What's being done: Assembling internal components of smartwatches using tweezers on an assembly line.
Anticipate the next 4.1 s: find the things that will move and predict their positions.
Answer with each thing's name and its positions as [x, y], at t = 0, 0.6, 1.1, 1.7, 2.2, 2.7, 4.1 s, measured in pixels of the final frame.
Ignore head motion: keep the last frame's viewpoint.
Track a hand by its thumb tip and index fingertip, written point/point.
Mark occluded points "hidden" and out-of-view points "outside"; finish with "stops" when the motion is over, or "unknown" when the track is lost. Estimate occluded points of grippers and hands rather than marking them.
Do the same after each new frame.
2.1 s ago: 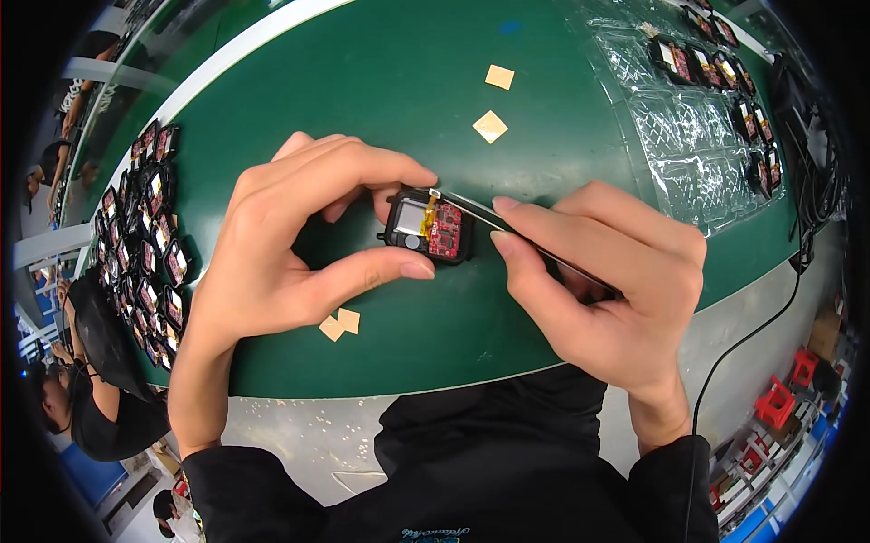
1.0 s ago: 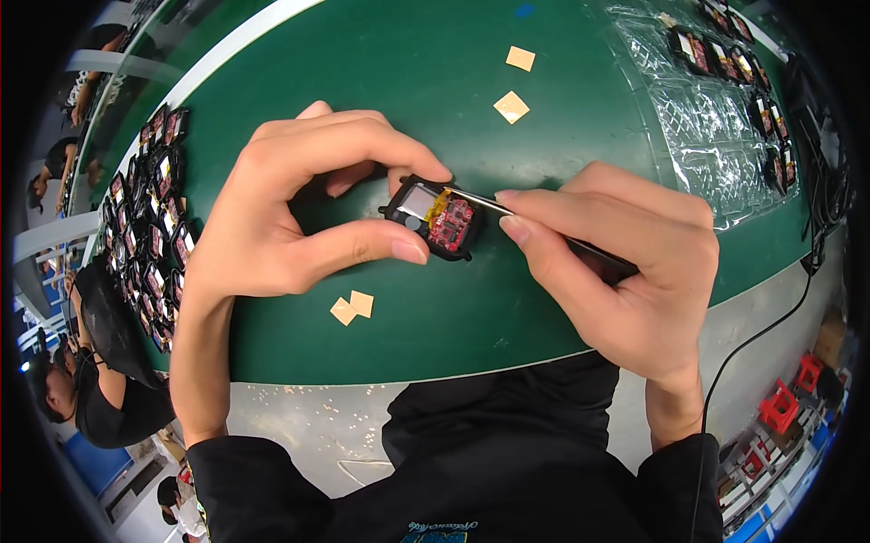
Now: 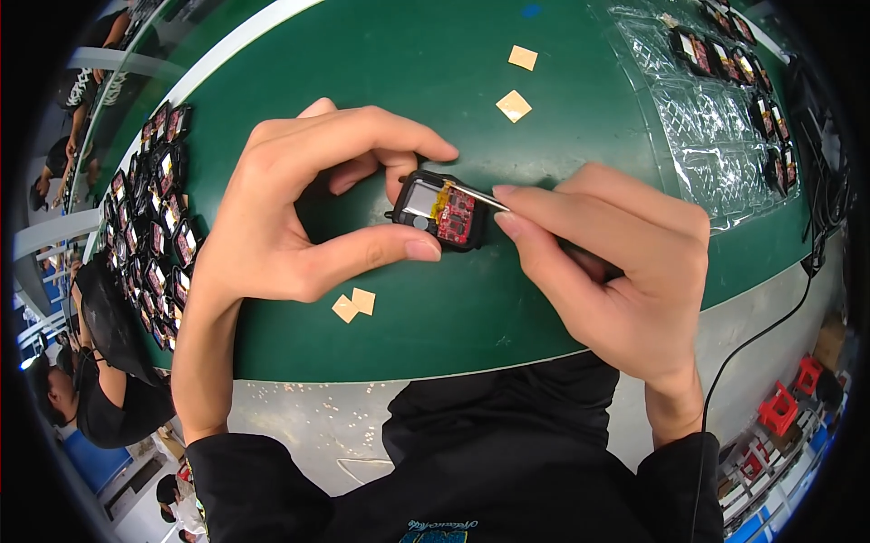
metal tweezers with black grip: [533, 221] [525, 222] [542, 235] [535, 238] [529, 241] [569, 229] [561, 221]
open black smartwatch case with red circuit board: [440, 210] [441, 208] [435, 221] [435, 228] [432, 229] [438, 221] [696, 13]
left hand: [415, 269]/[438, 153] [418, 266]/[432, 165] [409, 290]/[428, 175] [414, 292]/[423, 190] [410, 282]/[423, 192] [408, 268]/[434, 182] [365, 1]/outside
right hand: [527, 226]/[512, 196] [523, 222]/[506, 189] [531, 233]/[515, 212] [529, 236]/[509, 217] [524, 237]/[505, 217] [547, 227]/[544, 203] [543, 220]/[539, 190]

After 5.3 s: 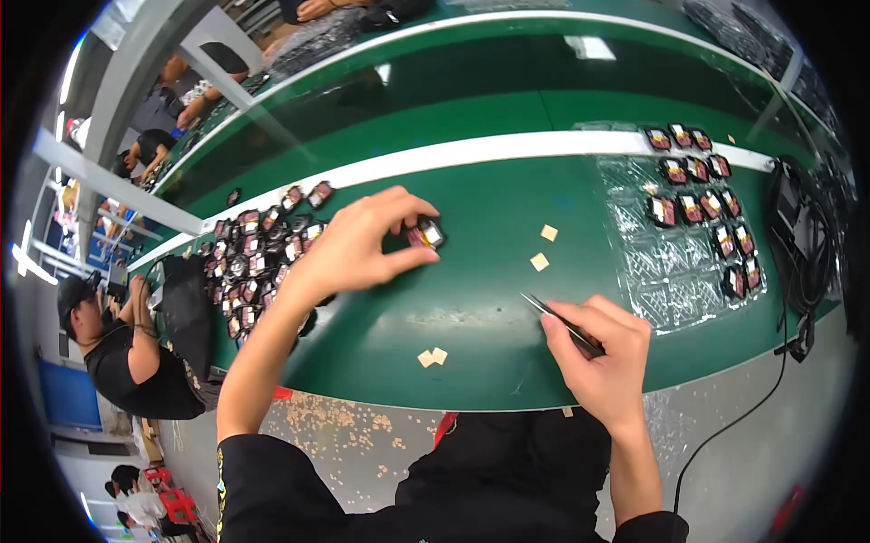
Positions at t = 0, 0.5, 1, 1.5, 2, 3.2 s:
metal tweezers with black grip: [561, 323] [560, 324] [554, 338] [548, 336] [543, 334] [543, 342]
open black smartwatch case with red circuit board: [424, 235] [478, 271] [497, 326] [496, 326] [496, 325] [490, 334]
left hand: [421, 253]/[420, 213] [465, 297]/[476, 249] [476, 359]/[497, 301] [475, 364]/[493, 298] [475, 359]/[491, 298] [466, 362]/[483, 313]
right hand: [549, 322]/[552, 305] [549, 322]/[552, 303] [549, 338]/[544, 327] [545, 333]/[537, 318] [542, 334]/[531, 312] [539, 341]/[529, 328]

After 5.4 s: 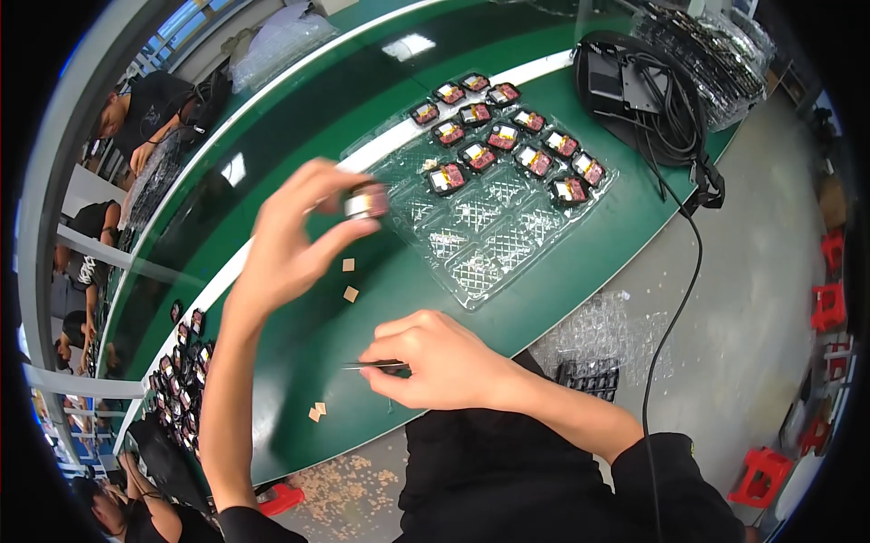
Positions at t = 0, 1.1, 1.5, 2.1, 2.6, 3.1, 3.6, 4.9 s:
metal tweezers with black grip: [378, 365] [390, 356] [393, 353] [396, 350] [384, 350] [382, 351] [380, 352] [387, 360]
open black smartwatch case with red circuit board: [363, 202] [509, 184] stops
open black smartwatch case with red circuit board: hidden [185, 301] [300, 328] [331, 350] [343, 363] [344, 361] [338, 367] [341, 370]
left hand: [368, 235]/[365, 189] [199, 295]/[186, 301] [306, 347]/[299, 291] [338, 381]/[327, 335] [350, 399]/[338, 342] [352, 397]/[332, 342] [343, 405]/[331, 348] [344, 403]/[335, 352]
right hand: [374, 372]/[375, 366] [382, 360]/[374, 347] [387, 356]/[380, 344] [392, 350]/[379, 340] [385, 353]/[367, 346] [392, 353]/[364, 338] [387, 353]/[362, 344] [390, 358]/[368, 352]

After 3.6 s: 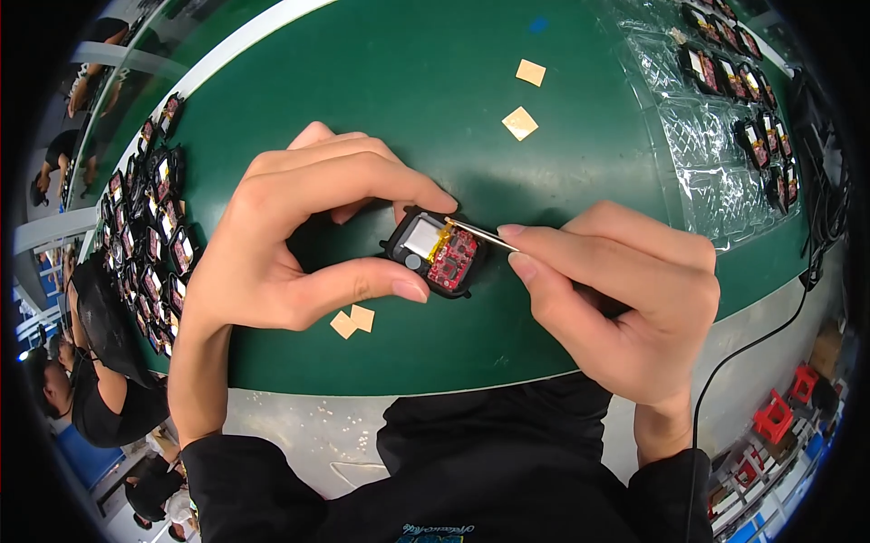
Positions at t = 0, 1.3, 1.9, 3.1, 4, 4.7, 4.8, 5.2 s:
metal tweezers with black grip: [536, 257] [538, 273] [553, 259] [554, 257] [564, 243] [562, 259] [567, 255] [562, 261]
open black smartwatch case with red circuit board: [436, 252] [437, 258] [436, 252] [762, 201] stops
open black smartwatch case with red circuit board: [170, 113] [170, 113] [170, 113] [170, 113] [432, 189] [459, 243] [459, 243] [460, 233]
left hand: [419, 326]/[424, 206] [419, 319]/[427, 216] [417, 294]/[437, 207] [403, 30]/outside [417, 236]/[435, 139] [435, 295]/[460, 196] [435, 297]/[459, 194] [441, 287]/[457, 187]
right hand: [538, 259]/[514, 229] [537, 268]/[512, 247] [545, 254]/[543, 233] [540, 254]/[532, 225] [548, 239]/[546, 207] [553, 251]/[545, 227] [562, 255]/[550, 229] [551, 258]/[540, 219]

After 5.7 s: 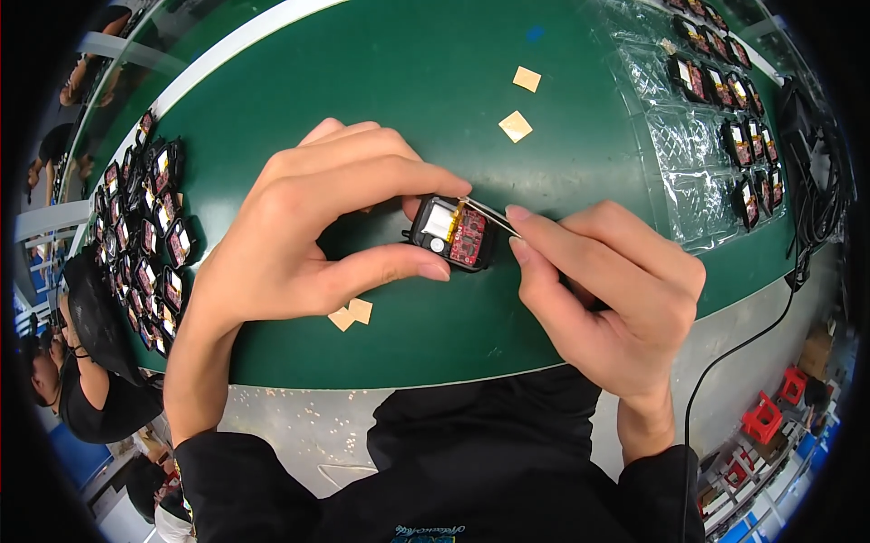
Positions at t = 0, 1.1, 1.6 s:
metal tweezers with black grip: [537, 246] [543, 262] [538, 262]
open black smartwatch case with red circuit board: [453, 232] [446, 248] [449, 249]
left hand: [429, 291]/[446, 188] [425, 308]/[429, 212] [426, 307]/[429, 211]
right hand: [534, 245]/[516, 215] [536, 260]/[515, 236] [531, 257]/[510, 237]

